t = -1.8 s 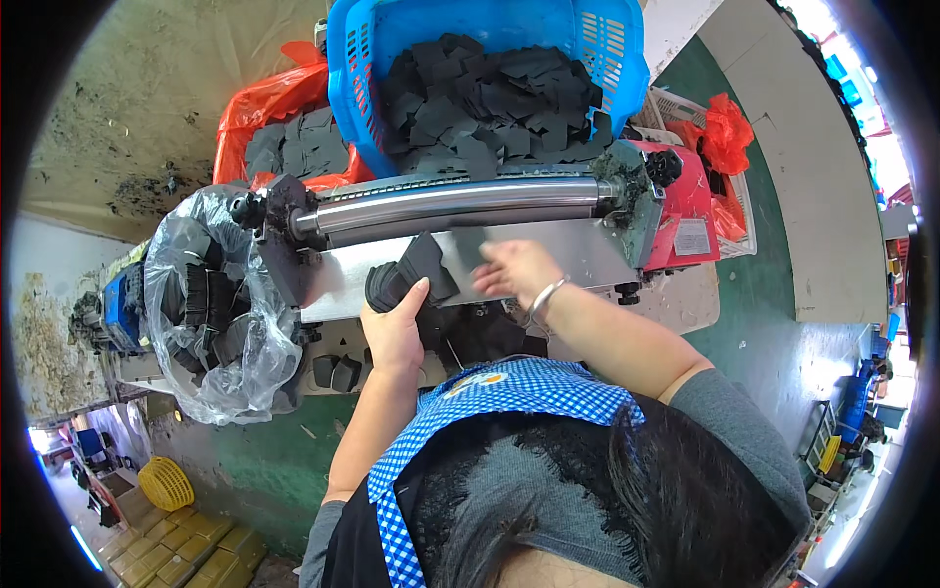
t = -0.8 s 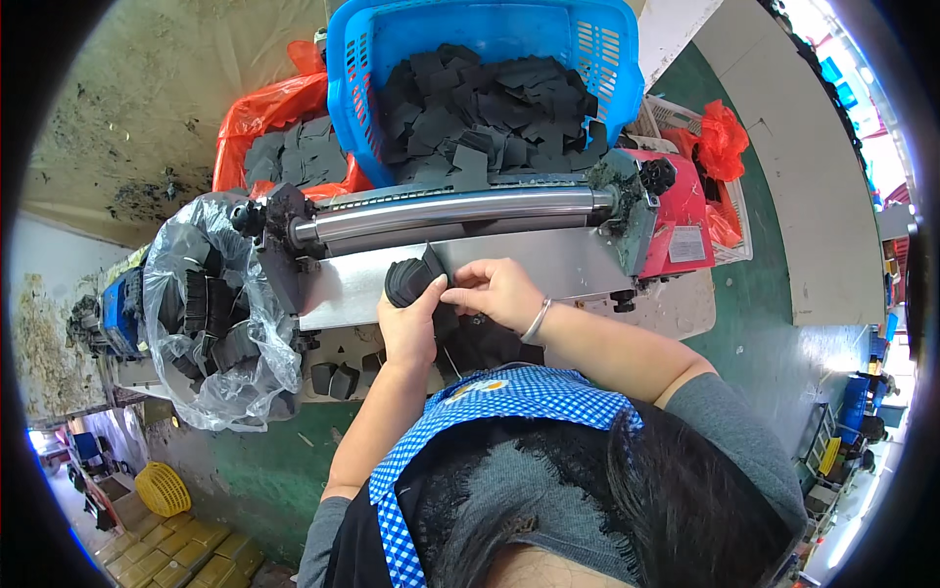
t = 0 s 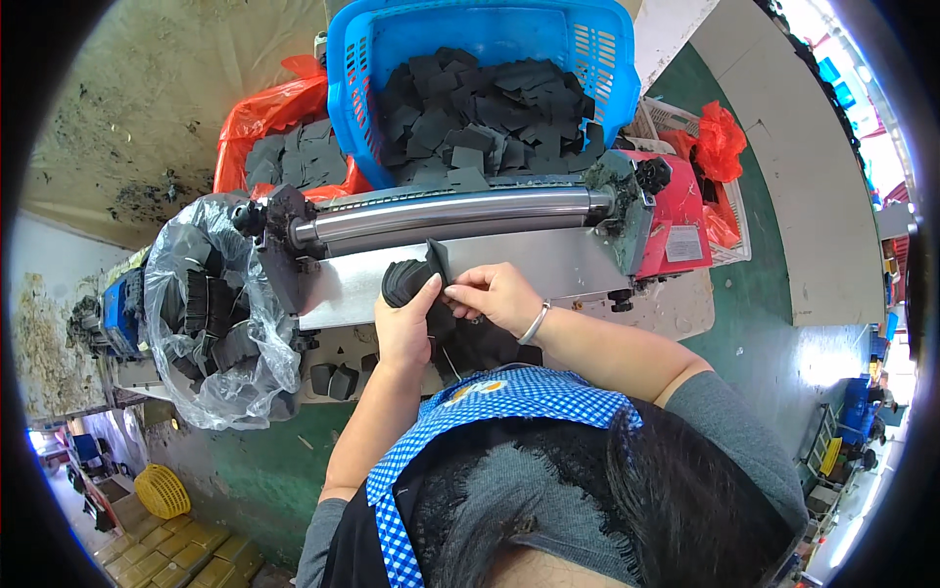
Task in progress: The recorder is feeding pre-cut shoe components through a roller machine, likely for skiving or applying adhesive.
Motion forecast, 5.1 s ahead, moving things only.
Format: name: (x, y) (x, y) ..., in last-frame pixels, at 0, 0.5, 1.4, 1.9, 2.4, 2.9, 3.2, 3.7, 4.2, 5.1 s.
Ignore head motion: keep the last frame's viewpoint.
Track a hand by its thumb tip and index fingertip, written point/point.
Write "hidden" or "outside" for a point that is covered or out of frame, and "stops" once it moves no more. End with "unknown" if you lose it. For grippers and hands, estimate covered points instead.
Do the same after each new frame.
stack of black shoe pieces: (414, 279) (397, 292) (407, 292) (398, 293) (395, 293) (394, 291) (408, 289) stops
black shoe piece: (439, 262) (484, 242) hidden hidden hidden hidden hidden hidden hidden hidden
left hand: (435, 279)/(427, 274) (411, 283)/(409, 274) (423, 298)/(423, 289) (415, 296)/(404, 282) (410, 303)/(404, 292) (410, 294)/(405, 287) (424, 296)/(414, 284) (425, 304)/(418, 286) (425, 294)/(416, 279) (425, 300)/(421, 287)
right hand: (452, 290)/(448, 294) (486, 251)/(486, 268) (454, 308)/(453, 300) (453, 294)/(455, 282) (492, 246)/(484, 254) (466, 269)/(462, 280) (454, 295)/(456, 288) (450, 302)/(453, 295) (452, 296)/(455, 297) (454, 293)/(451, 291)

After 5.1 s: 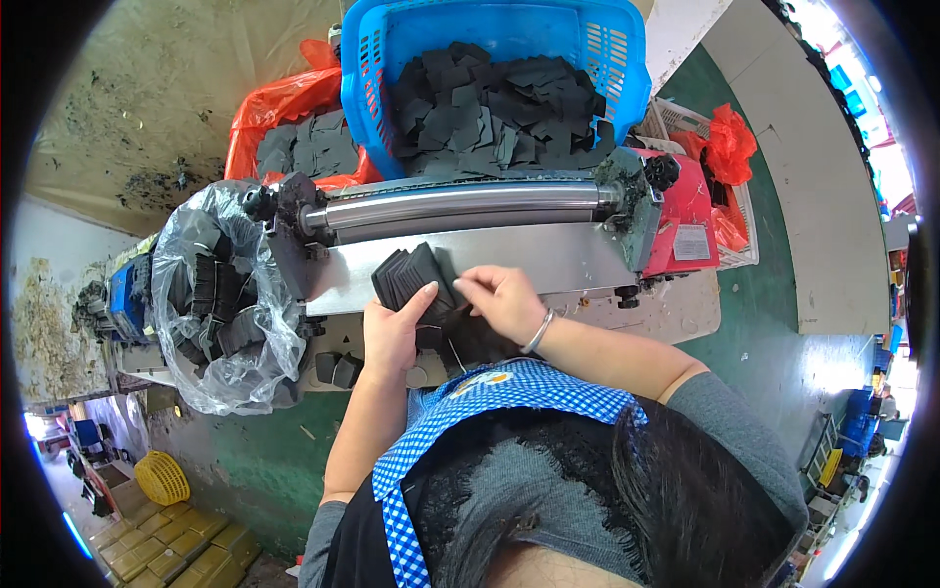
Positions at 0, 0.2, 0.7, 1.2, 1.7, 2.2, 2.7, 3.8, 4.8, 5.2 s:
stack of black shoe pieces: (410, 278) (401, 280) (413, 272) (420, 270) (425, 269) (425, 269) (421, 268) (426, 269) (399, 280) (435, 280)
black shoe piece: (445, 270) (493, 238) hidden hidden hidden hidden hidden hidden hidden hidden
left hand: (432, 289)/(428, 277) (419, 285)/(414, 272) (430, 275)/(427, 266) (442, 274)/(439, 270) (445, 275)/(444, 272) (442, 272)/(444, 270) (437, 272)/(438, 272) (426, 282)/(426, 279) (401, 294)/(394, 289) (432, 287)/(432, 279)
right hand: (461, 283)/(458, 282) (502, 236)/(494, 245) (491, 240)/(486, 251) (465, 278)/(462, 276) (459, 283)/(455, 286) (472, 266)/(471, 276) (493, 244)/(489, 254) (480, 268)/(480, 282) (494, 247)/(494, 259) (464, 282)/(470, 287)

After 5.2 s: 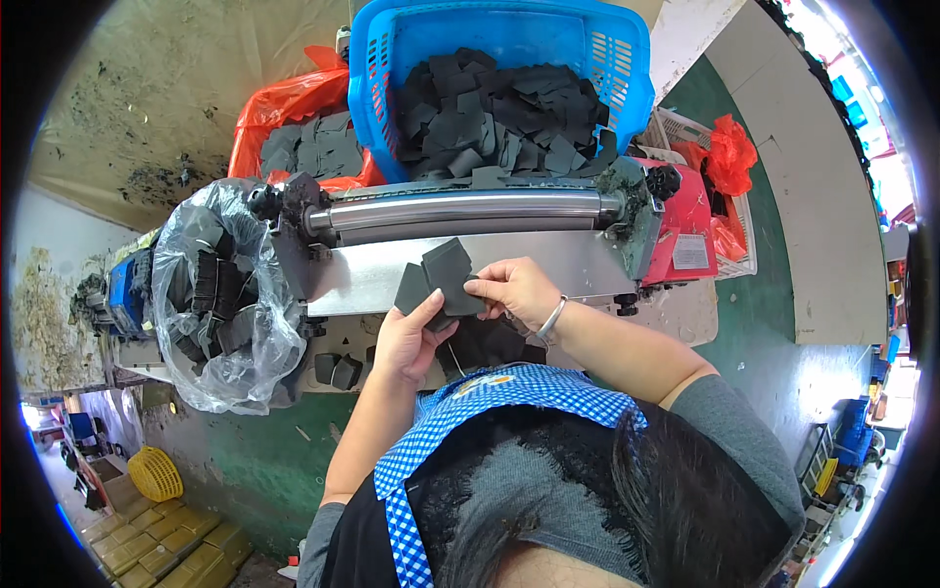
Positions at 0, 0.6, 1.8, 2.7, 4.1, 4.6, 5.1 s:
stack of black shoe pieces: (438, 284) (434, 279) (421, 272) (439, 276) (417, 286) (430, 291) (462, 306)
left hand: (435, 291)/(435, 283) (429, 292)/(431, 285) (417, 277)/(410, 266) (429, 275)/(425, 262) (430, 286)/(432, 288) (436, 292)/(442, 290) (473, 312)/(476, 287)
right hand: (466, 286)/(472, 291) (477, 286)/(480, 303) (493, 261)/(490, 276) (481, 281)/(478, 291) (497, 256)/(498, 269) stops

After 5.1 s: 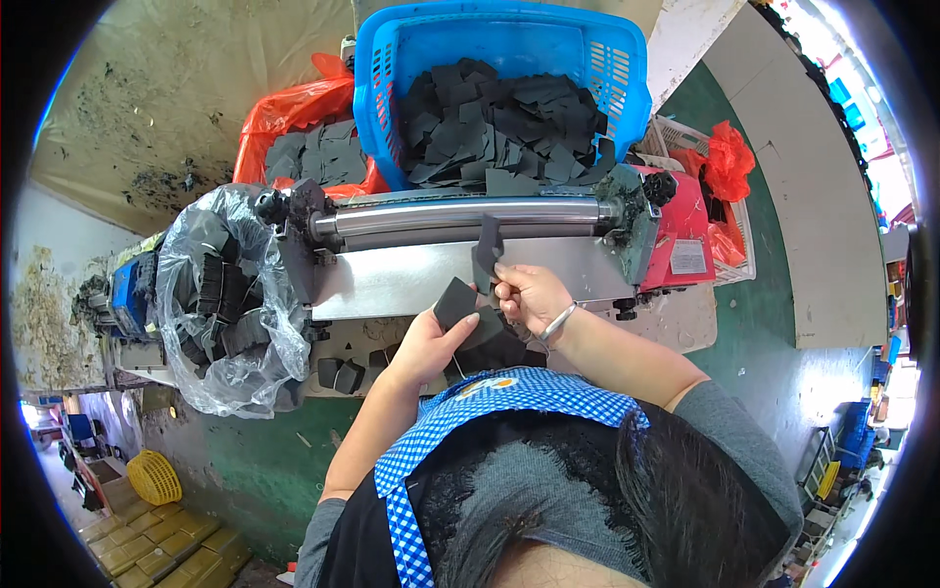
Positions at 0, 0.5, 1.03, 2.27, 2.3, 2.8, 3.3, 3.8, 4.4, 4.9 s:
stack of black shoe pieces: (464, 310) (482, 321) (497, 276) (447, 272) (451, 274) hidden hidden hidden hidden hidden
stack of black shoe pieces: hidden hidden hidden hidden hidden (504, 345) (512, 357) (491, 361) (484, 337) (435, 292)
left hand: (475, 316)/(477, 292) (491, 335)/(489, 314) (502, 344)/(492, 331) (444, 281)/(441, 296) (444, 281)/(442, 297) (463, 373)/(456, 375) (486, 398)/(477, 391) (466, 381)/(454, 365) (474, 321)/(472, 308) (459, 301)/(462, 286)
right hand: (498, 265)/(499, 280) (496, 245)/(495, 254) (530, 210)/(525, 246) (496, 256)/(498, 273) (494, 258)/(496, 275) (507, 319)/(510, 329) (502, 349)/(507, 309) (496, 373)/(497, 335) (479, 368)/(491, 319) (472, 346)/(479, 301)

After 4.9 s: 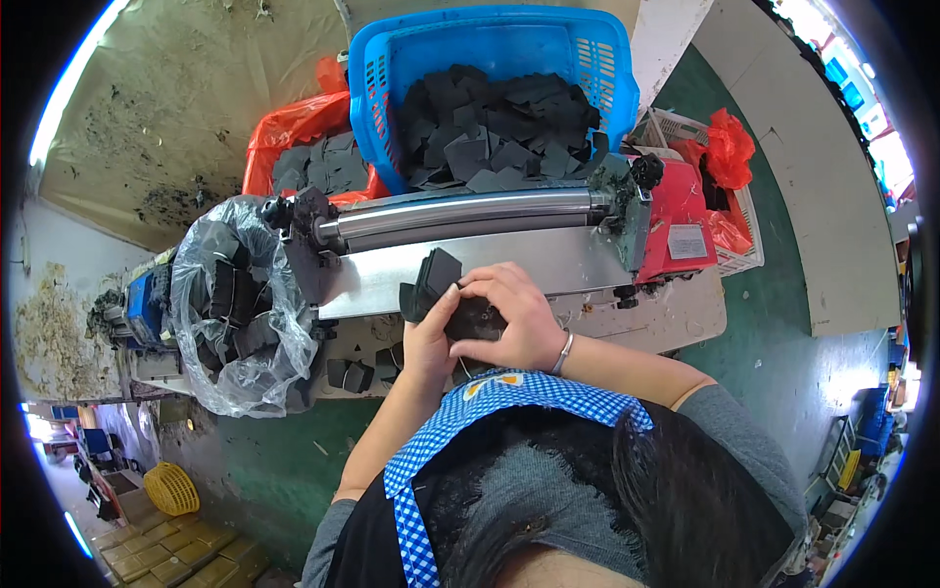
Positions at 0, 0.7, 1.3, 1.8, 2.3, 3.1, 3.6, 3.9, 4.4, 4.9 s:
stack of black shoe pieces: (432, 285) (416, 280) (426, 287) (424, 281) (410, 279) (421, 283) (429, 280) stops
left hand: (455, 293)/(458, 279) (434, 281)/(435, 266) (444, 288)/(433, 274) (443, 283)/(432, 271) (428, 279)/(422, 270) (436, 277)/(434, 270) (452, 280)/(446, 275) (446, 277)/(444, 272) (443, 277)/(440, 272) (441, 271)/(442, 270)
right hand: (468, 335)/(472, 290) (475, 282)/(475, 282) (461, 292)/(463, 286) (460, 288)/(462, 287) (491, 255)/(490, 265) (479, 273)/(478, 281) (466, 285)/(467, 287) (471, 280)/(468, 285) (486, 261)/(487, 267) (481, 272)/(482, 279)

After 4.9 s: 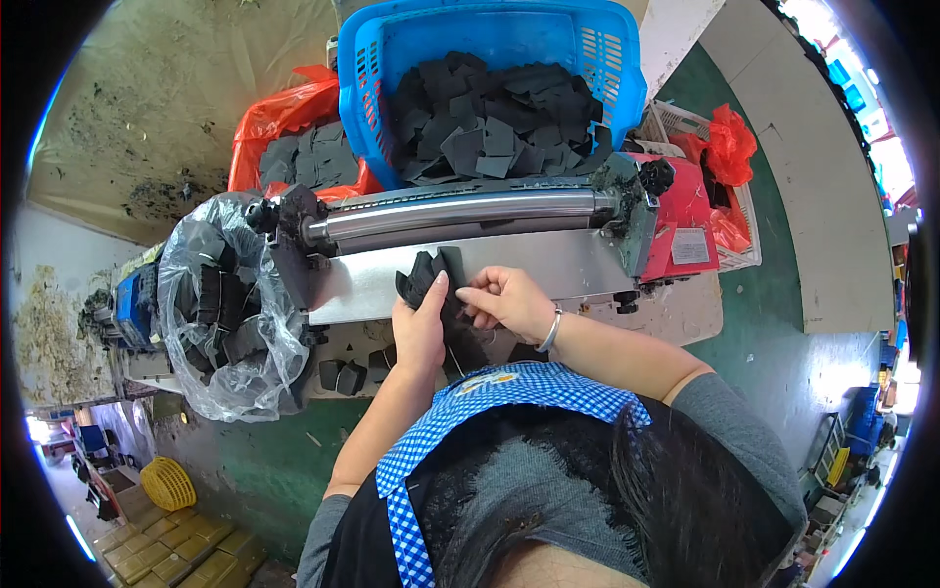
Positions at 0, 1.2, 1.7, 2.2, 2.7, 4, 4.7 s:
stack of black shoe pieces: (427, 281) (424, 279) (422, 284) (389, 301) (398, 299) (421, 289) (409, 284)
left hand: (437, 276)/(438, 273) (437, 281)/(435, 268) (442, 289)/(433, 277) (400, 303)/(393, 288) (404, 306)/(398, 289) (443, 294)/(433, 281) (432, 289)/(417, 279)
right hand: (479, 275)/(480, 282) (506, 243)/(505, 256) (460, 307)/(466, 288) (540, 228)/(539, 238) (473, 144)/(489, 145) (480, 278)/(472, 287) (494, 261)/(493, 267)

